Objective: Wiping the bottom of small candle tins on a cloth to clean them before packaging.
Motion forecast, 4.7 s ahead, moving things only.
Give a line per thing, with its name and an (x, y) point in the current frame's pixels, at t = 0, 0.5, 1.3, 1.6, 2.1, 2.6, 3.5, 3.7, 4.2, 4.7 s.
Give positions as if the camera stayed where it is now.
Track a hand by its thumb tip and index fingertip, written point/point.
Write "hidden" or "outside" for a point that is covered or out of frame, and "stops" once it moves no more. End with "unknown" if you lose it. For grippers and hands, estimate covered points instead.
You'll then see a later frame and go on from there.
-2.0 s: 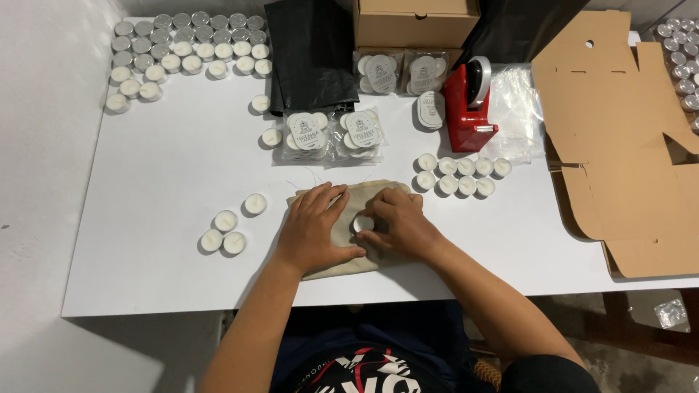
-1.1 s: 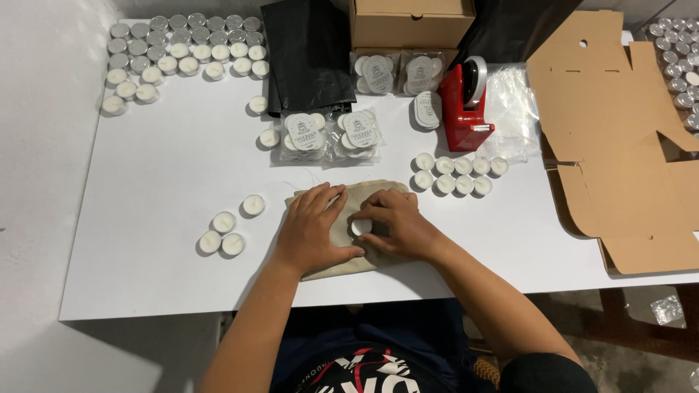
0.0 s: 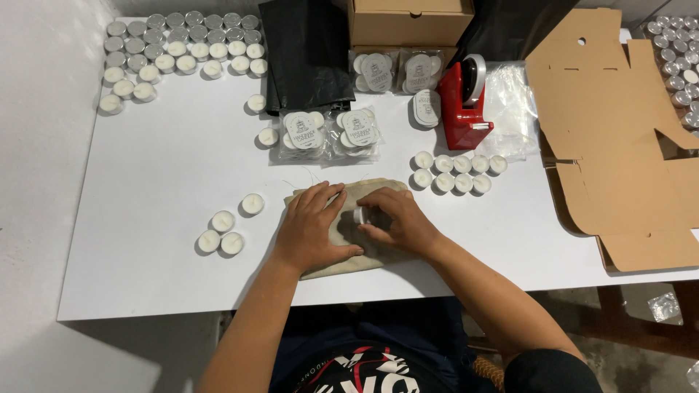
white tealight candle in metal tin: (359, 215) (362, 217) (358, 222) (362, 215) (358, 212) (361, 230) (499, 183) stops
white tealight candle in metal tin: (232, 242) (232, 242) (232, 242) (232, 242) (232, 242) (232, 242) (232, 242) (232, 242) (230, 245) (250, 238)
left hand: (367, 251)/(345, 195) (364, 252)/(344, 195) (367, 251)/(344, 196) (366, 251)/(344, 195) (366, 251)/(344, 195) (365, 250)/(344, 196) (365, 252)/(343, 197) (364, 252)/(342, 198) (242, 258)/(233, 239) (257, 246)/(256, 236)
right hand: (361, 228)/(359, 204) (363, 218)/(358, 199) (354, 234)/(355, 212) (361, 213)/(358, 203) (359, 224)/(355, 199) (360, 244)/(358, 222) (496, 198)/(514, 182) (501, 195)/(523, 179) (450, 209)/(457, 193) (443, 217)/(447, 197)

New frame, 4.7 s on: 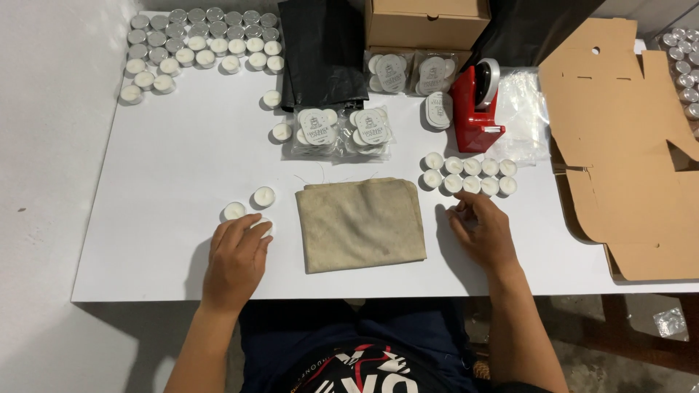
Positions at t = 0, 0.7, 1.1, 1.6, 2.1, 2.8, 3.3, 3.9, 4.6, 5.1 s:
white tealight candle in metal tin: (262, 227) (363, 210) (361, 212) (359, 213) (359, 213) (361, 217) (361, 222) (360, 217) (358, 201) (360, 217)
left hand: (268, 236)/(267, 226) (363, 242)/(353, 182) (364, 246)/(350, 182) (364, 246)/(349, 182) (365, 244)/(350, 181) (366, 244)/(349, 180) (366, 245)/(350, 181) (362, 244)/(352, 181) (368, 245)/(352, 197) (366, 245)/(352, 193)
right hand: (451, 216)/(456, 197) (367, 223)/(356, 202) (352, 226)/(362, 200) (349, 231)/(357, 196) (357, 223)/(357, 201) (355, 230)/(357, 208) (356, 233)/(359, 211) (356, 224)/(361, 208) (361, 210)/(359, 191) (356, 225)/(358, 211)

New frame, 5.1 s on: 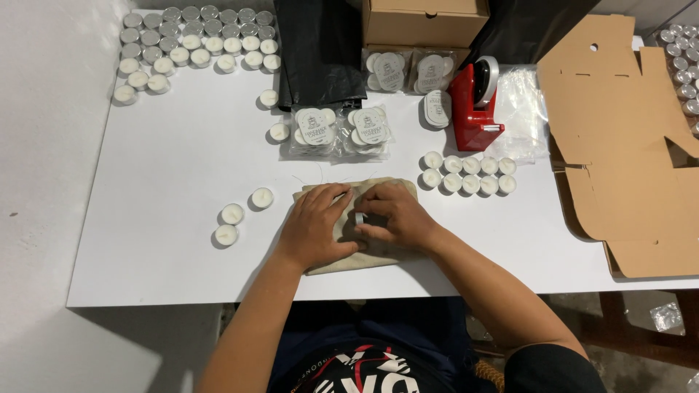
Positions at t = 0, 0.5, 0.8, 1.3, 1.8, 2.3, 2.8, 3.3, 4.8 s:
right hand: (355, 228)/(357, 212) (354, 239)/(356, 219) (355, 218)/(359, 199) (365, 206)/(361, 199) (362, 214)/(358, 197) (357, 226)/(356, 211) (355, 240)/(357, 219) (357, 236)/(359, 216) (363, 222)/(358, 204)

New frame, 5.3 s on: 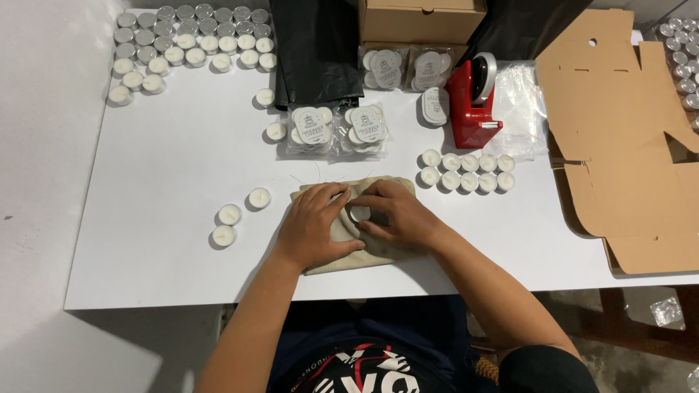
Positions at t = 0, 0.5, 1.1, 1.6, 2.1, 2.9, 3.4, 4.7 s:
left hand: (364, 247)/(349, 194) (367, 246)/(349, 195) (366, 246)/(349, 194) (365, 245)/(348, 194) (365, 245)/(348, 194) (363, 248)/(348, 194) (364, 247)/(346, 199) (355, 245)/(343, 178)
right hand: (359, 224)/(354, 203) (357, 225)/(351, 198) (355, 225)/(353, 206) (358, 226)/(352, 205) (355, 225)/(354, 203) (348, 230)/(356, 199) (349, 230)/(351, 197) (344, 223)/(358, 207)

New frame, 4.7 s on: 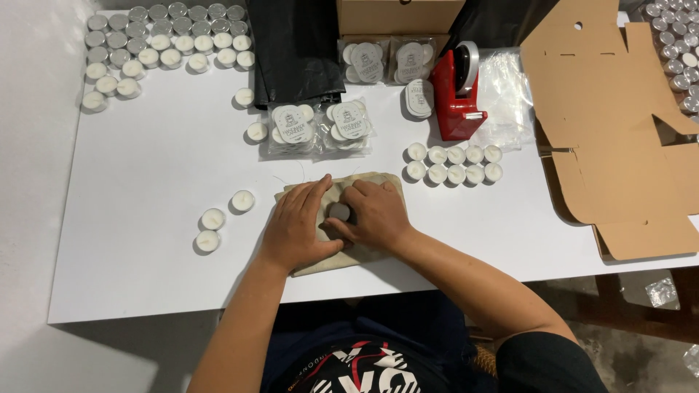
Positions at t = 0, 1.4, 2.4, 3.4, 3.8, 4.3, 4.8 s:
white tealight candle in metal tin: (340, 212) (337, 203) (342, 205) (341, 214) (343, 227) (341, 216) (340, 209)
right hand: (330, 221)/(345, 204) (337, 213)/(337, 189) (341, 207)/(337, 195) (339, 223)/(337, 205) (337, 244)/(339, 221) (337, 226)/(336, 204) (337, 223)/(336, 199)

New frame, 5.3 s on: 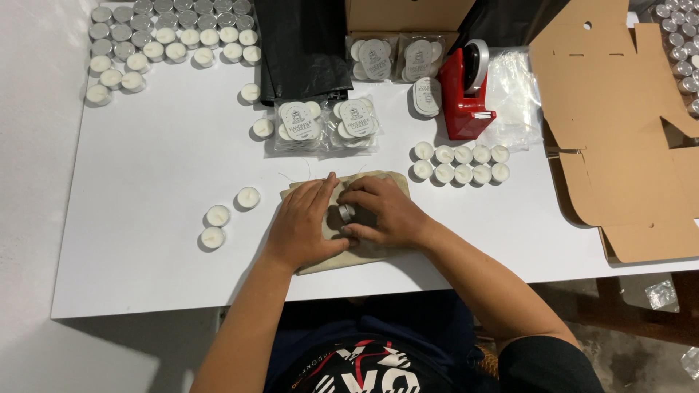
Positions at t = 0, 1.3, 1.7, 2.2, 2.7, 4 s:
left hand: (356, 244)/(334, 174) (353, 242)/(334, 174) (358, 256)/(334, 177) (360, 254)/(328, 197) (352, 276)/(316, 214) (349, 265)/(314, 203)

